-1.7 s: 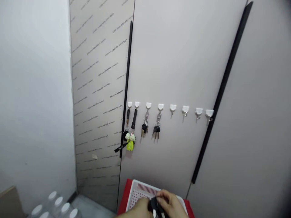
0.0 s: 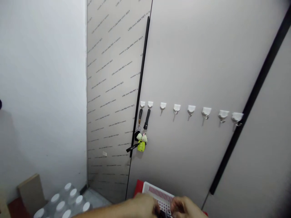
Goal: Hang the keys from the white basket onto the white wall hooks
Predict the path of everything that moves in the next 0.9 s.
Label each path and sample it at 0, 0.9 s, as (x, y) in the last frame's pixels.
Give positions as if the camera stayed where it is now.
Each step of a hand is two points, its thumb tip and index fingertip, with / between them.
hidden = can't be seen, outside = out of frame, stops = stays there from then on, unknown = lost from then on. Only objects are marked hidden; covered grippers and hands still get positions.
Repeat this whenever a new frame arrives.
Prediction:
black strap keychain with neon green charm: (143, 137) (145, 130)
left hand: outside/(160, 213) (145, 110)/(146, 111)
right hand: (176, 216)/(174, 216) (147, 111)/(147, 111)

